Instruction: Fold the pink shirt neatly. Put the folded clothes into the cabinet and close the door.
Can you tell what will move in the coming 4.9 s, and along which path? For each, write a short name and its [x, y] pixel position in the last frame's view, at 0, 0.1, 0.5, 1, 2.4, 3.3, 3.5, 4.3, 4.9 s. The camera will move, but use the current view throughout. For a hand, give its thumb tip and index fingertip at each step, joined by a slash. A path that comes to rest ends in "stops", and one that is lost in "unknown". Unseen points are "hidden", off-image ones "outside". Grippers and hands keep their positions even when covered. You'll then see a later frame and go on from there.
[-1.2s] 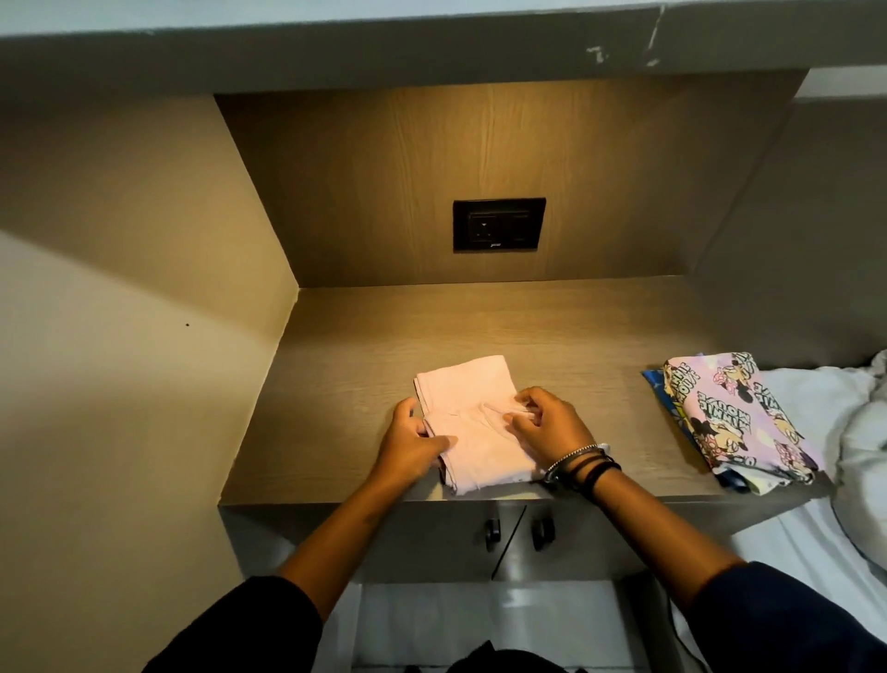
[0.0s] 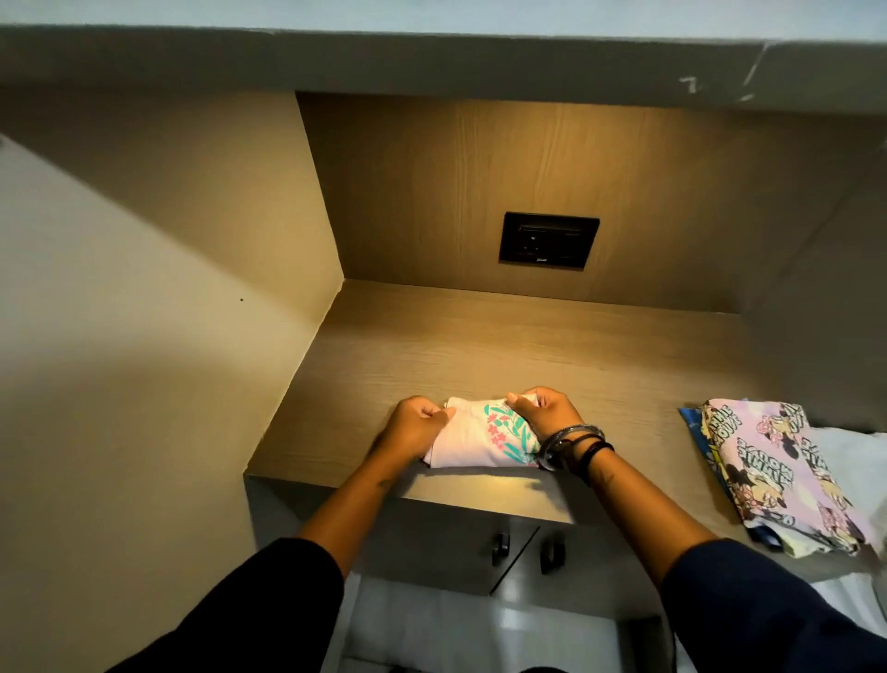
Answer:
pink shirt with floral print: [481, 433] [480, 431] [476, 434] [509, 439] [752, 541] hidden hidden outside hidden
stack of folded cartoon-print clothes: [773, 475] [773, 475] [773, 475] [773, 475] [763, 646] hidden outside outside hidden
left hand: [450, 407]/[443, 425] [448, 404]/[440, 423] [448, 424]/[424, 423] [508, 419]/[512, 432] [787, 568]/[758, 553] unknown
right hand: [506, 399]/[514, 414] [502, 386]/[516, 400] [480, 433]/[490, 397] [516, 425]/[524, 439] [794, 566]/[745, 545] unknown

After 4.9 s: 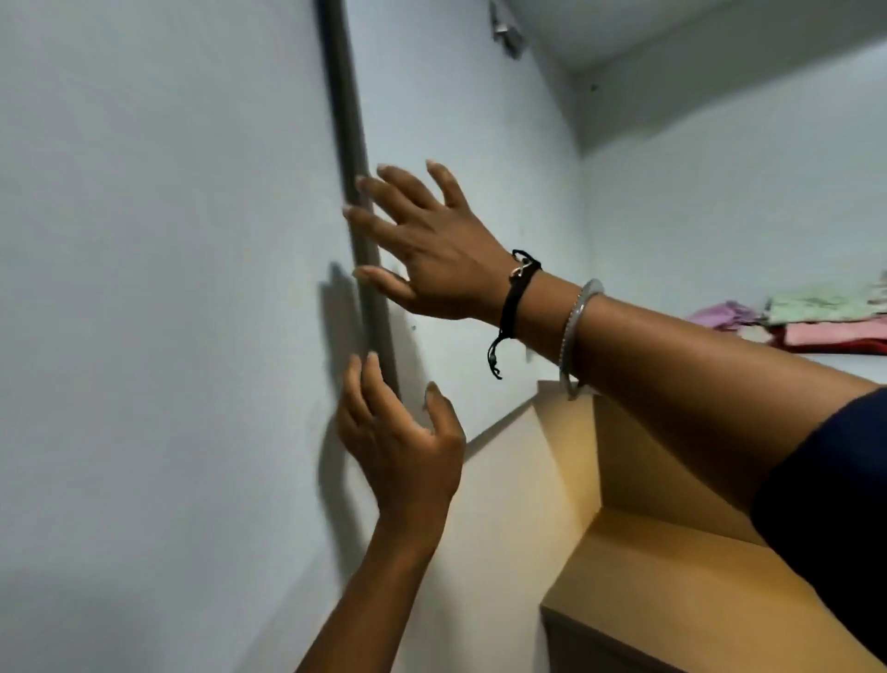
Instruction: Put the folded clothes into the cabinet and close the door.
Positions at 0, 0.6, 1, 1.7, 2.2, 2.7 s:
left cabinet door: [437, 153] [572, 249] [642, 237] [639, 174] stops
left hand: [428, 388]/[373, 358] [665, 396]/[561, 334] [796, 358]/[712, 305] [729, 328]/[699, 303] unknown
right hand: [368, 270]/[362, 219] [565, 272]/[591, 224] [706, 267]/[709, 201] [787, 294]/[804, 261] unknown

